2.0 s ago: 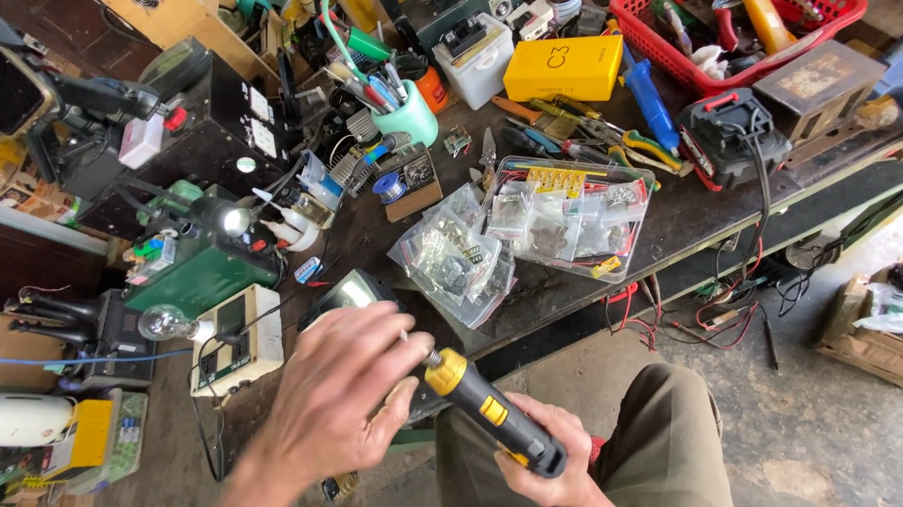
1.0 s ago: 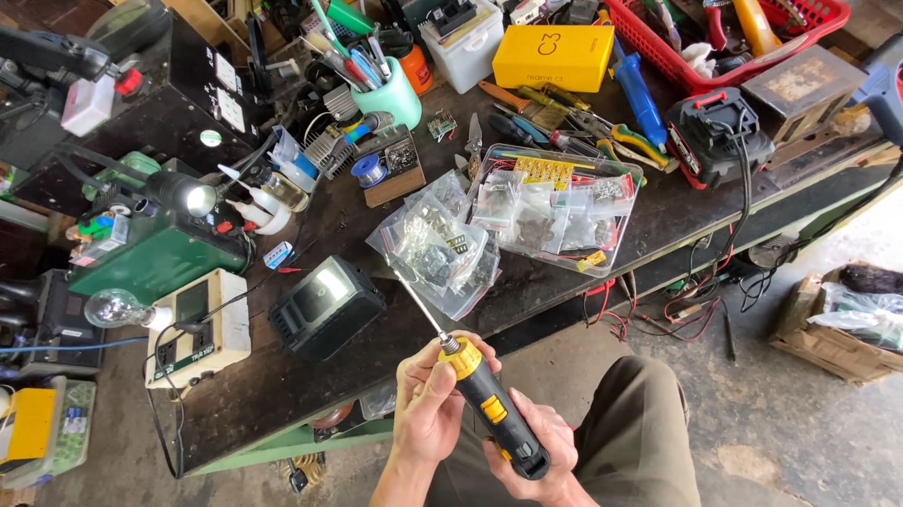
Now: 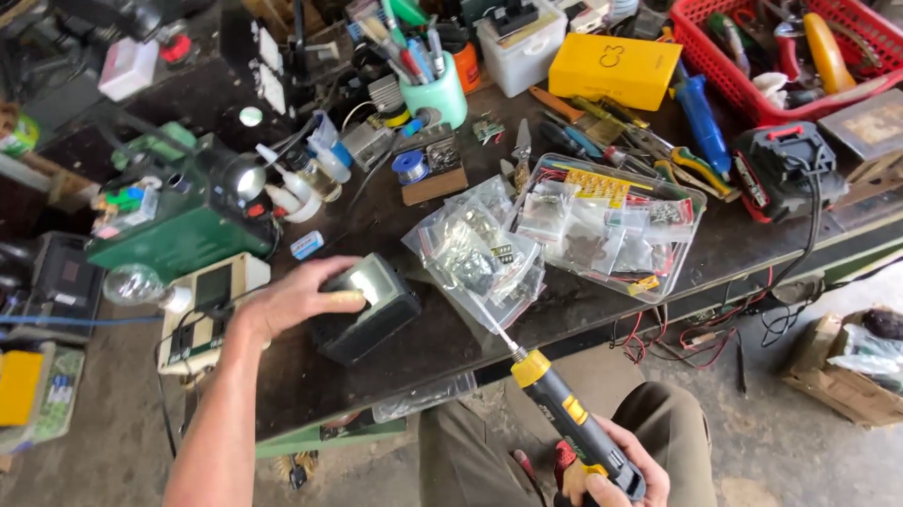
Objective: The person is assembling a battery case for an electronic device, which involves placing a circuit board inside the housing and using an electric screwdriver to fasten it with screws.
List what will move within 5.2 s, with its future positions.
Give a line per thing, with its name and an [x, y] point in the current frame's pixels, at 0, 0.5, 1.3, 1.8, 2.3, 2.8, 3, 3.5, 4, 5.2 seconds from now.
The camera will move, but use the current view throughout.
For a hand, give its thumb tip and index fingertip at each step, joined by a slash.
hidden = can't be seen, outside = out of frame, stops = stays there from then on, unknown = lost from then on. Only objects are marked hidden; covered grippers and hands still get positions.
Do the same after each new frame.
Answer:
black and yellow electric screwdriver: [569, 413] [550, 394] [542, 388] [475, 370] [471, 374] [478, 379] [475, 381] [478, 376] [471, 384] [456, 391]
black battery case with red latch: [364, 308] [369, 328] [361, 305] [357, 309] [349, 314] [359, 308] [360, 311] [370, 307] stops
left hand: [364, 303]/[370, 264] [372, 309]/[378, 308] [340, 283]/[356, 282] [337, 287]/[348, 270] [359, 308]/[338, 274] [385, 320]/[359, 278] [387, 323]/[361, 282] [394, 322]/[369, 285] [394, 325]/[346, 264] [387, 328]/[345, 269]
right hand: [590, 476]/[590, 417] [575, 448]/[569, 395] [569, 451]/[563, 386] [494, 429]/[499, 373] [488, 442]/[490, 372] [490, 437]/[501, 379] [490, 439]/[498, 380] [502, 433]/[504, 370] [492, 433]/[501, 381] [480, 430]/[487, 380]

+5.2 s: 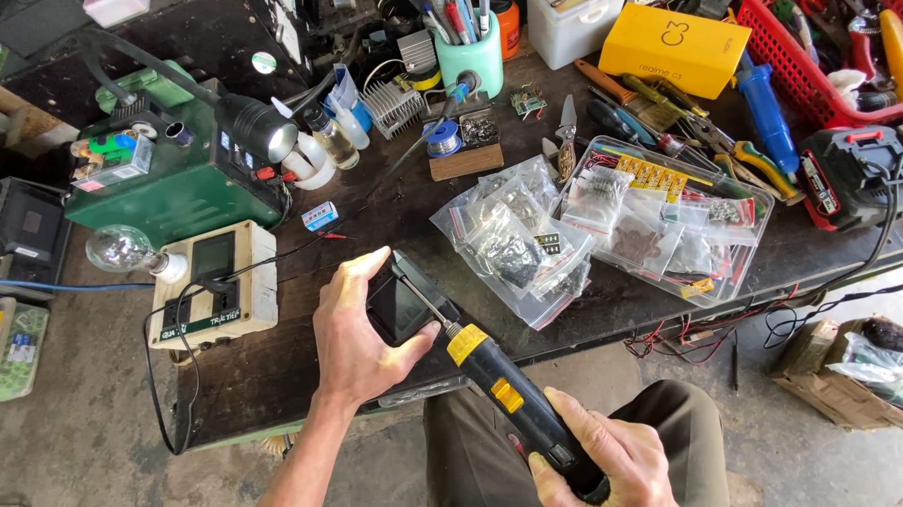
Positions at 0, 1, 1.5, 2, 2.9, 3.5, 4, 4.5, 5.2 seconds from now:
black and yellow electric screwdriver: [514, 401] hidden hidden [606, 439] [530, 440] [511, 446] [498, 441] [488, 444] [486, 443]
left hand: [433, 324]/[387, 254] [351, 235]/[361, 222] [397, 202]/[397, 199] [322, 251]/[320, 248] [366, 325]/[383, 325] [370, 335]/[367, 299] [397, 358]/[353, 274] [412, 346]/[350, 279] [410, 342]/[351, 281]

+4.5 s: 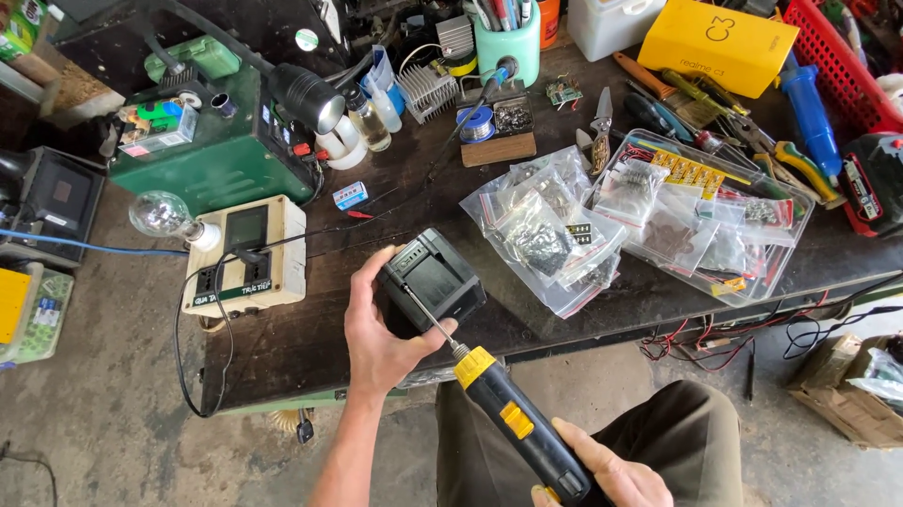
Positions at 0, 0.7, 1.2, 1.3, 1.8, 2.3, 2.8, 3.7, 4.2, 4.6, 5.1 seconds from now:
black and yellow electric screwdriver: [518, 420] [515, 418] [509, 418] [509, 418] [516, 414] [646, 467] [650, 467] hidden hidden hidden [621, 452]
black battery case with red latch: [432, 283] [434, 283] [435, 283] [435, 283] [435, 282] [421, 293] [417, 317] [468, 288] [468, 288] [468, 288] [493, 277]
left hand: [447, 320]/[392, 250] [446, 316]/[393, 252] [445, 317]/[395, 253] [444, 317]/[396, 253] [456, 324]/[377, 251] [433, 342]/[371, 275] [384, 364]/[386, 289] [412, 203]/[417, 195] [430, 188]/[434, 185] [407, 213]/[413, 211] [511, 288]/[517, 288]
right hand: [547, 470]/[564, 415] [547, 469]/[559, 420] [545, 457]/[552, 413] [537, 460]/[552, 413] [540, 481]/[559, 426] outside/[673, 467] outside/[679, 472] unknown

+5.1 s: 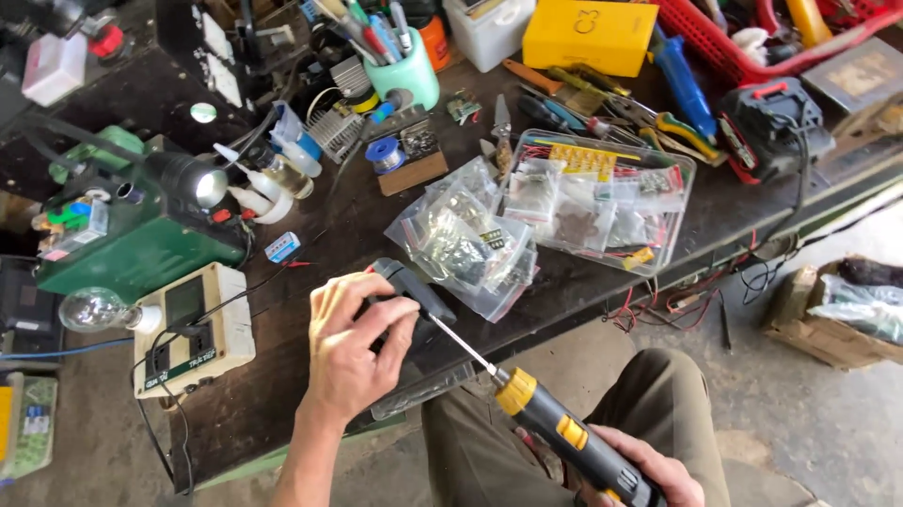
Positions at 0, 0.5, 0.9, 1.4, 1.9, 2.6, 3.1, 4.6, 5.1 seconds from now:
black and yellow electric screwdriver: [562, 431] [552, 430] [538, 435] [521, 431] [513, 426] [522, 415] [510, 422] stops
left hand: [410, 308]/[414, 307] [415, 319]/[408, 289] [440, 328]/[371, 261] [438, 326]/[376, 262] [438, 327]/[375, 263] [440, 327]/[378, 263] [437, 329]/[378, 261] [432, 334]/[399, 256] [434, 334]/[400, 255]
right hand: [596, 480]/[590, 429] [583, 496]/[585, 428] [567, 494]/[575, 436] [547, 489]/[566, 435] [534, 466]/[553, 420] [552, 485]/[559, 416] [542, 462]/[554, 414] [552, 467]/[554, 413] [549, 464]/[546, 409]

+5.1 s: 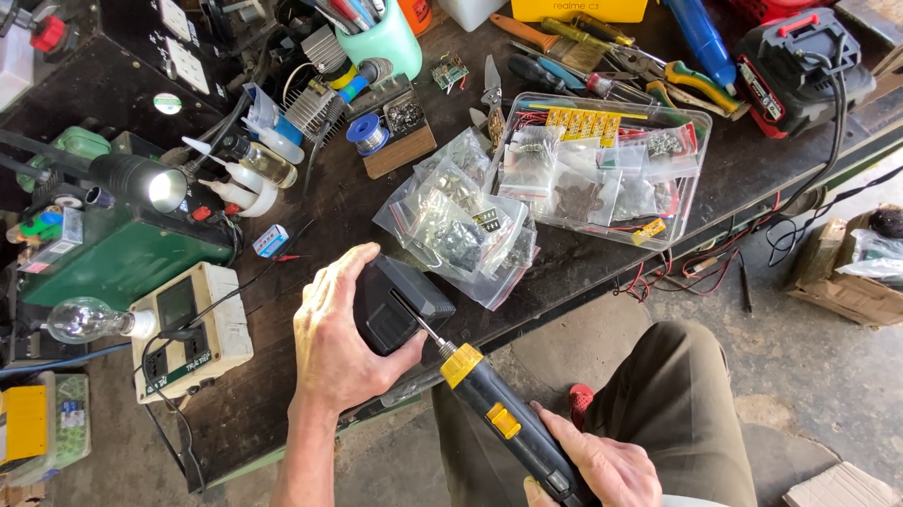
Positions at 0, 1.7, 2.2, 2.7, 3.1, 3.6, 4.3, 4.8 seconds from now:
black and yellow electric screwdriver: [502, 418] hidden hidden [616, 442] [550, 486] [543, 469] [498, 479] [475, 473]
black battery case with red latch: [399, 304] [384, 311] [384, 311] [384, 311] [384, 311] [384, 311] [384, 318] [379, 323]
left hand: [420, 332]/[375, 250] [351, 196]/[349, 178] [335, 226]/[345, 217] [305, 305]/[305, 305] [343, 375]/[357, 367] [358, 365]/[352, 341] [377, 386]/[312, 300] [374, 389]/[313, 304]

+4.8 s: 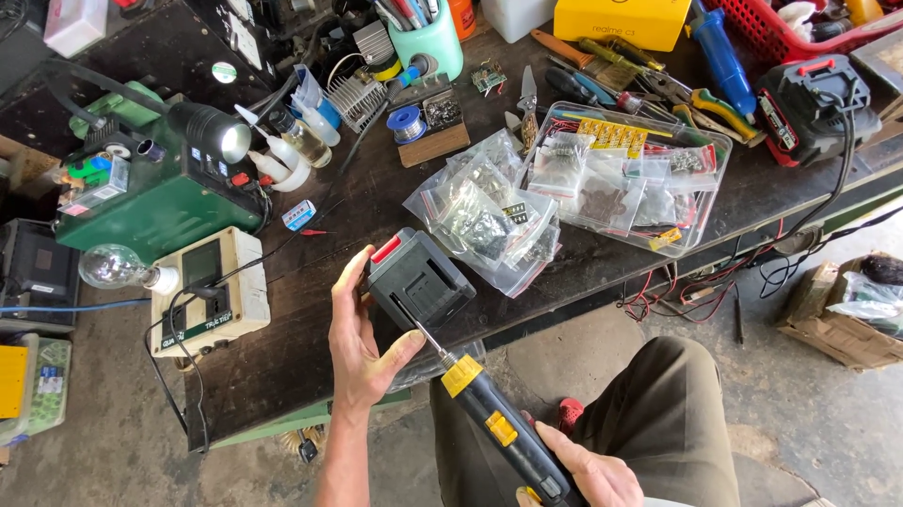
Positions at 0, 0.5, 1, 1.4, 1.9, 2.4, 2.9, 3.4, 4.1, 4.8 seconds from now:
black and yellow electric screwdriver: [498, 427] [500, 425] [502, 420] [502, 418] [499, 419] [500, 413] [603, 460] [502, 345] hidden hidden
black battery case with red latch: [418, 283] [422, 282] [422, 280] [427, 282] [428, 282] [431, 280] stops
small clear plastic box: [430, 366] [430, 366] [430, 366] [430, 366] [430, 366] [430, 366] [430, 366] [430, 366] [453, 361] [475, 356]
left hand: [419, 332]/[366, 253] [425, 332]/[370, 253] [442, 310]/[375, 243] [447, 312]/[380, 246] [445, 312]/[378, 246] [446, 313]/[380, 246] [428, 340]/[375, 319] [445, 495]/[444, 487] unknown
right hand: [524, 477]/[534, 423] [528, 467]/[540, 419] [537, 464]/[540, 413] [540, 466]/[541, 411] [527, 463]/[545, 412] [531, 461]/[541, 408] outside/[624, 469] [520, 332]/[505, 334] [492, 282]/[504, 283] [502, 359]/[513, 346]

